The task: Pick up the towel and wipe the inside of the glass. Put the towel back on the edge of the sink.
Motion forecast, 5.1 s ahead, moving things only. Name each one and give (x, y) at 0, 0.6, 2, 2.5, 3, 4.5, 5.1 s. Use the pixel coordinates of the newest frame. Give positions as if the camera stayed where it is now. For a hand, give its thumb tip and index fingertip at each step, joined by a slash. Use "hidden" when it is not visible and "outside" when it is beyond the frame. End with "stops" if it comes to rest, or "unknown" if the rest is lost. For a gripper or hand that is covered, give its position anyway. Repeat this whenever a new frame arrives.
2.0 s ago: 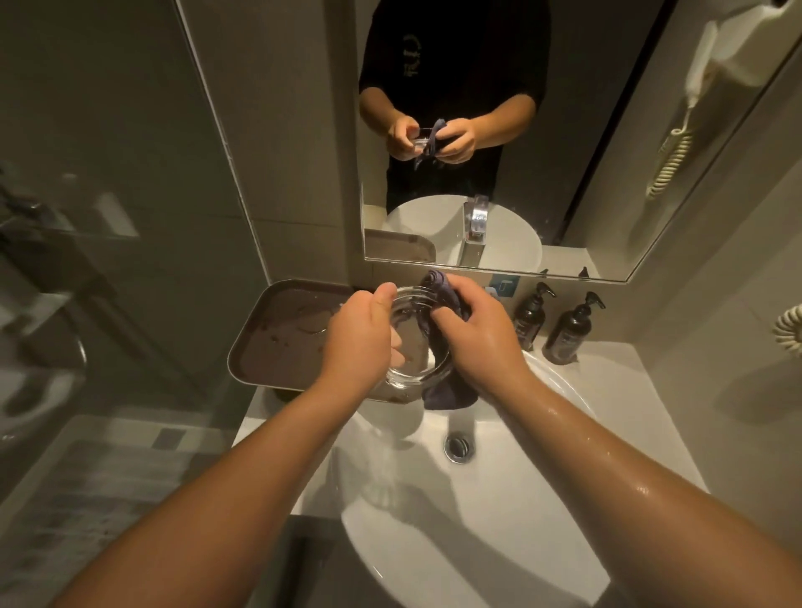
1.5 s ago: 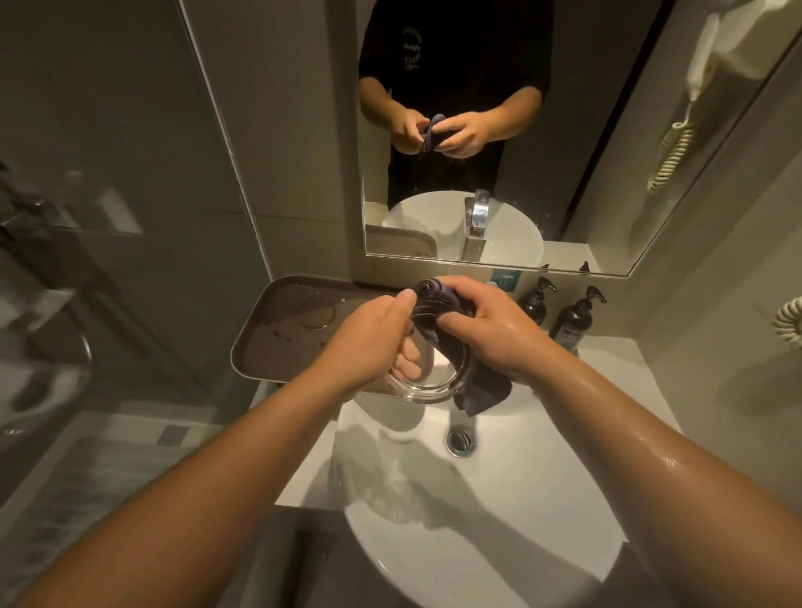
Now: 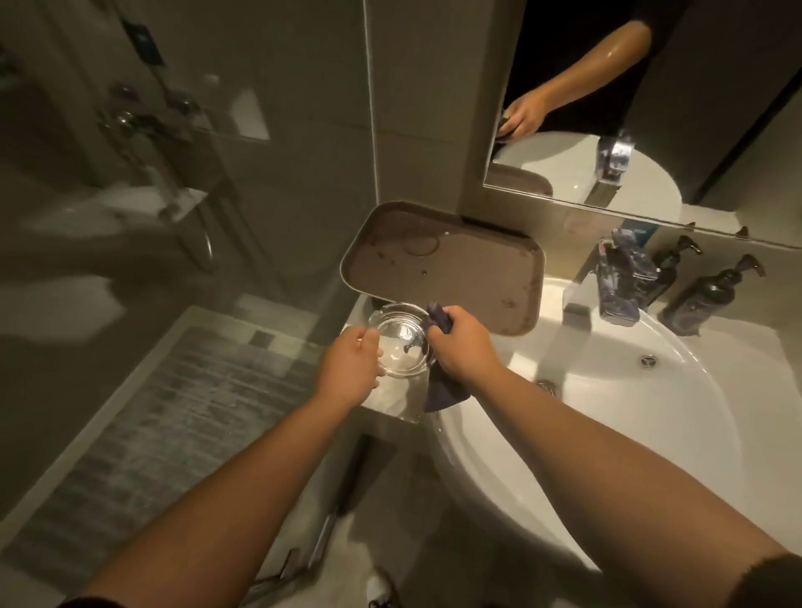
clear glass ashtray: (401, 340) (370, 364) hidden (362, 361) stops
dark purple towel: (442, 374) (414, 377) (459, 393) (581, 475) outside (548, 532) (545, 542)
left hand: (370, 330)/(378, 343) (336, 356)/(331, 365) (406, 351)/(405, 321) (534, 416)/(547, 411) outside (522, 481)/(521, 454) (522, 553)/(530, 514)
right hand: (434, 328)/(432, 326) (393, 350)/(391, 331) (423, 363)/(412, 348) (653, 450)/(631, 513) outside (614, 520)/(620, 491) (574, 583)/(568, 534)

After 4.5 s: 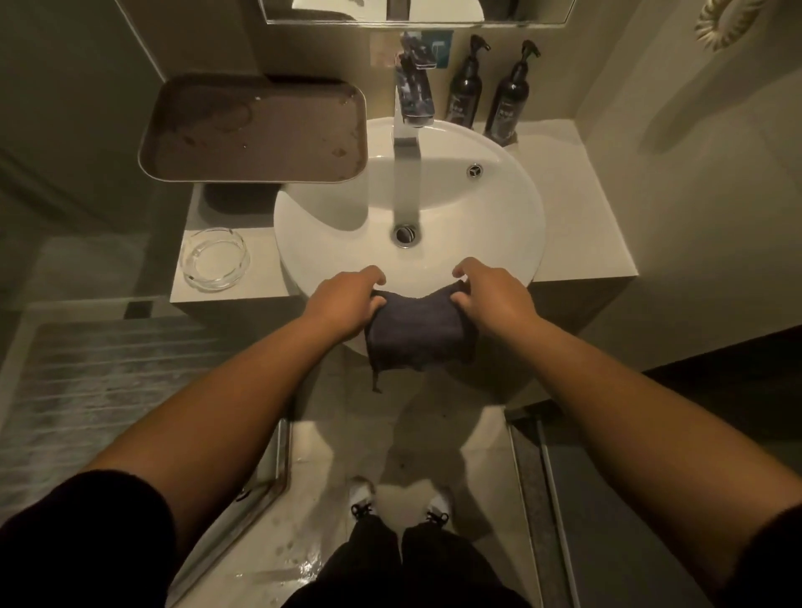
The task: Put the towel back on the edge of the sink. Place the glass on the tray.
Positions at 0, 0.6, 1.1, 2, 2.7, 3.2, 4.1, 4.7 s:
clear glass ashtray: (214, 259) (214, 259) (214, 259) (214, 259) (211, 261) (214, 258) (172, 179) (203, 137)
dark purple towel: (420, 330) (417, 336) (404, 332) (392, 337) stops
left hand: (382, 295)/(379, 276) (393, 346)/(393, 316) (375, 351)/(358, 299) (211, 297)/(146, 259) (214, 285)/(169, 250) (221, 280)/(174, 240) (183, 216)/(120, 152) (207, 176)/(156, 105)
right hand: (454, 291)/(457, 270) (434, 347)/(426, 318) (418, 335)/(418, 295) (216, 300)/(212, 237) (232, 286)/(218, 224) (232, 281)/(217, 221) (189, 220)/(181, 131) (214, 179)/(214, 89)

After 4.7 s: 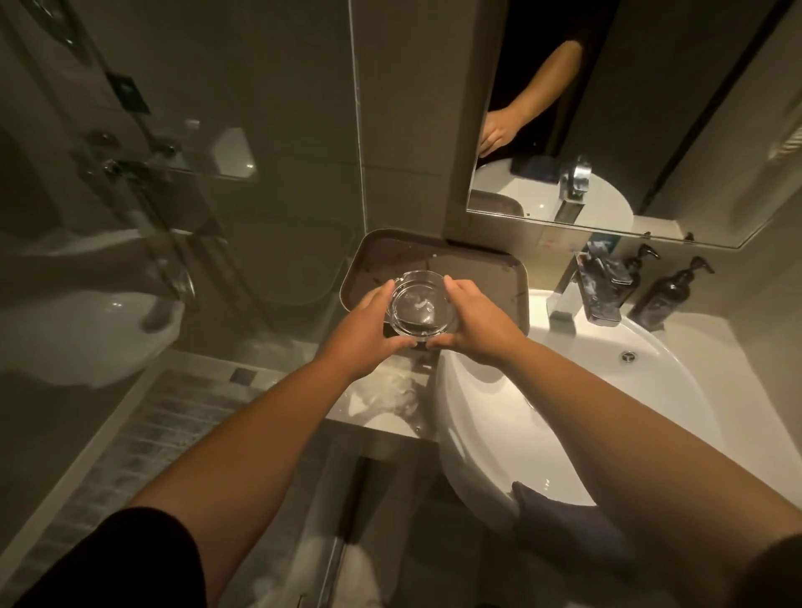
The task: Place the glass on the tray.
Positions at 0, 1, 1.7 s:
clear glass ashtray: (420, 306) (417, 255) (413, 258)
left hand: (415, 338)/(392, 277) (415, 276)/(394, 234) (411, 277)/(391, 237)
right hand: (423, 344)/(440, 273) (419, 280)/(433, 234) (415, 281)/(431, 239)

